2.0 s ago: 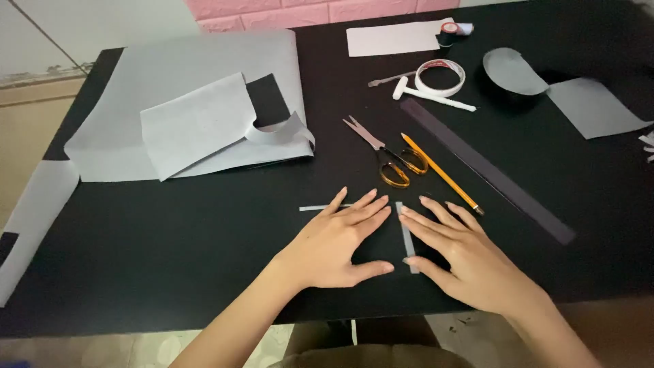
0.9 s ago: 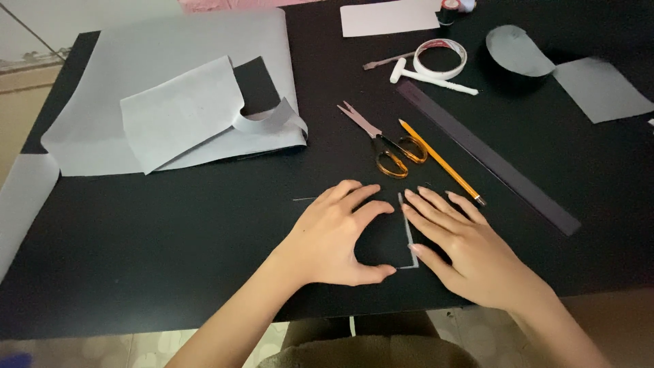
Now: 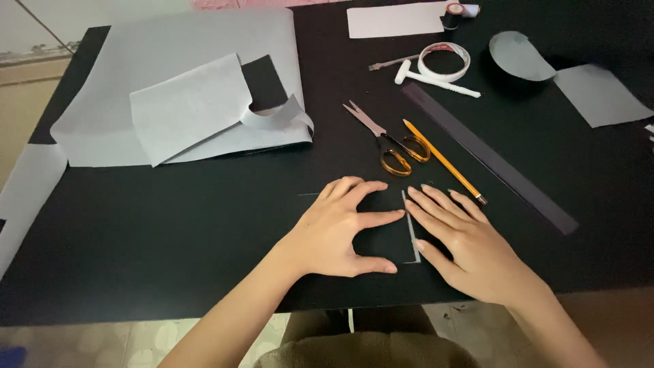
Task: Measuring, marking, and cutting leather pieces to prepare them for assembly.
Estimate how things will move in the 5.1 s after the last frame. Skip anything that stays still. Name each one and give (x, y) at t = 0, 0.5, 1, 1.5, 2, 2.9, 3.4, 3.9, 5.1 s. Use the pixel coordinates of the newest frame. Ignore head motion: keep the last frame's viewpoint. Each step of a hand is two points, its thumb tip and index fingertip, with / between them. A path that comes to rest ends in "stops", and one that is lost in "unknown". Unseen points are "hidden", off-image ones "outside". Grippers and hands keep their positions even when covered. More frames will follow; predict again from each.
black and grey leather rectangle: (361, 231) (359, 233) (296, 208) (289, 207) (299, 207) (299, 196) (293, 196) (294, 220) hidden
black and grey leather rectangle: (411, 229) (397, 241) (331, 244) (549, 46) (527, 39) stops
large leather scrap with thin strips: (601, 95) (601, 95) (601, 95) (601, 95) (603, 90) (651, 25) outside outside (271, 231)
left hand: (393, 271)/(402, 216) (374, 232)/(387, 196) (283, 157)/(284, 153) (283, 156)/(289, 167) (286, 157)/(292, 167) (275, 151)/(276, 157) (273, 152)/(276, 143) (280, 157)/(265, 127) (280, 180)/(282, 171)
right hand: (417, 244)/(404, 201) (417, 246)/(404, 193) (395, 257)/(380, 224) (549, 117)/(549, 108) (564, 107)/(587, 108) outside unknown

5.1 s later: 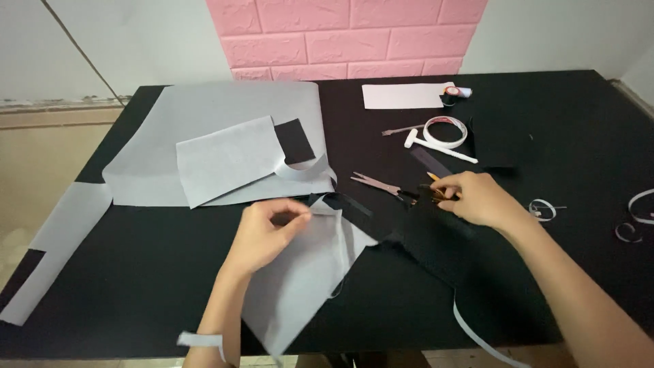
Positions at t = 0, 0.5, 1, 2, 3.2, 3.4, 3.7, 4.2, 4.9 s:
orange-handled scissors: (407, 194) (410, 192) (450, 148) (399, 189) (388, 197) (386, 198) (407, 186) (369, 191) (615, 133)
large leather scrap with thin strips: (301, 268) (302, 272) (300, 239) (300, 227) (297, 231) (295, 231) (263, 193) (328, 213) (563, 119)
left hand: (308, 223)/(310, 215) (317, 246)/(316, 231) (280, 192)/(285, 183) (258, 182)/(262, 178) (258, 179)/(268, 182) (254, 180)/(263, 178) (237, 177)/(234, 176) (292, 196)/(289, 154) (285, 184)/(291, 162)
right hand: (442, 200)/(435, 185) (425, 192)/(420, 176) (461, 167)/(457, 144) (409, 206)/(370, 189) (383, 214)/(373, 201) (381, 216)/(373, 205) (394, 203)/(390, 185) (334, 216)/(355, 186) (592, 131)/(613, 125)

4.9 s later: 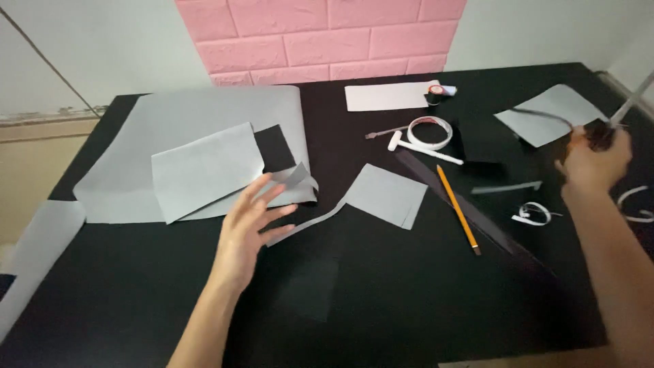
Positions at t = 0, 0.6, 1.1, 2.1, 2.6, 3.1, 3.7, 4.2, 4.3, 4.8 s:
orange-handled scissors: (605, 131) (406, 175) (405, 222) (406, 202) (449, 169) (432, 176) (457, 165) (447, 170) (404, 182) (419, 184)
black and grey leather rectangle: (301, 271) (301, 260) (264, 243) (326, 233) (339, 217) (342, 214) (331, 221) (333, 236) (335, 237) (341, 217)
grey leather piece with a thin tail: (386, 195) (383, 195) (393, 229) (387, 237) (383, 159) (328, 149) (326, 151) (334, 168) (343, 170) (347, 166)
left hand: (261, 197)/(270, 172) (310, 267)/(274, 221) (256, 229)/(248, 225) (337, 236)/(333, 216) (328, 193)/(332, 199) (336, 205)/(311, 153) (327, 198)/(320, 203) (327, 212)/(327, 216) (335, 217)/(325, 221) (321, 214)/(313, 211)
right hand: (582, 126)/(604, 119) (396, 200)/(410, 176) (392, 266)/(400, 223) (419, 232)/(402, 208) (398, 177)/(424, 161) (395, 187)/(400, 175) (407, 177)/(421, 159) (409, 180)/(412, 154) (383, 216)/(381, 187) (387, 211)/(394, 191)

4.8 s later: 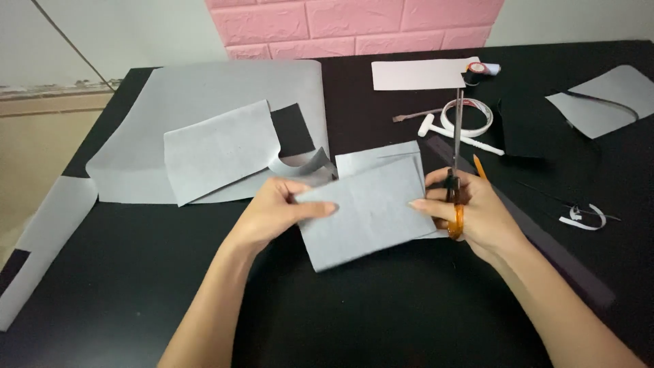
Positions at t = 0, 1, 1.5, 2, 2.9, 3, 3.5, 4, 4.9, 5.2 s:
orange-handled scissors: (455, 179) (492, 165) (475, 181) (447, 188) (465, 179) (464, 177) (464, 178) (464, 177) (465, 181) (465, 183)
black and grey leather rectangle: (365, 213) (351, 167) (380, 186) (362, 240) (377, 239) (376, 237) (375, 238) (376, 237) (376, 241) (373, 243)
grey leather piece with a thin tail: (380, 159) (438, 149) (442, 140) (389, 165) (384, 164) (384, 162) (384, 164) stops
left hand: (342, 208)/(333, 204) (328, 173)/(324, 171) (358, 188)/(347, 174) (355, 204)/(360, 181) (348, 191)/(343, 182) (348, 190)/(343, 182) (344, 189)/(344, 182) (348, 190)/(344, 183) (346, 192)/(343, 180) (345, 190)/(344, 176)
right hand: (416, 207)/(423, 185) (435, 181)/(451, 155) (421, 201)/(423, 175) (392, 216)/(397, 177) (409, 197)/(418, 173) (410, 197)/(418, 176) (410, 198)/(420, 178) (409, 200)/(419, 177) (411, 202)/(421, 184) (411, 202)/(425, 187)

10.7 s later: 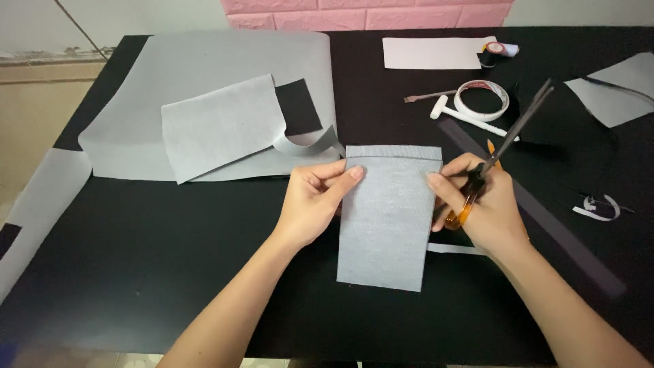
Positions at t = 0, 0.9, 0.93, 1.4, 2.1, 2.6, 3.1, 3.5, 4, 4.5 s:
orange-handled scissors: (482, 172) (482, 173) (483, 173) (470, 176) (445, 186) (447, 184) (449, 180) (455, 179) (453, 183) (446, 184)
black and grey leather rectangle: (385, 222) (387, 222) (387, 222) (372, 225) (356, 256) (354, 245) (355, 239) (356, 242) (335, 225) (333, 215)
grey leather piece with a thin tail: (393, 152) (396, 152) (396, 152) (389, 156) (404, 200) (402, 191) (402, 190) (405, 195) (378, 178) (371, 167)
left hand: (368, 179)/(371, 162) (382, 185)/(384, 164) (382, 186)/(384, 164) (381, 181)/(369, 200) (379, 219)/(385, 217) (366, 189)/(373, 176) (370, 189)/(371, 160) (369, 189)/(378, 191) (343, 171)/(319, 197) (333, 161)/(305, 187)
right hand: (430, 178)/(436, 177) (429, 177)/(438, 177) (430, 177)/(439, 176) (419, 182)/(427, 183) (405, 217)/(409, 197) (406, 213)/(411, 196) (405, 211)/(411, 196) (411, 202)/(417, 180) (413, 211)/(416, 195) (411, 202)/(428, 179)

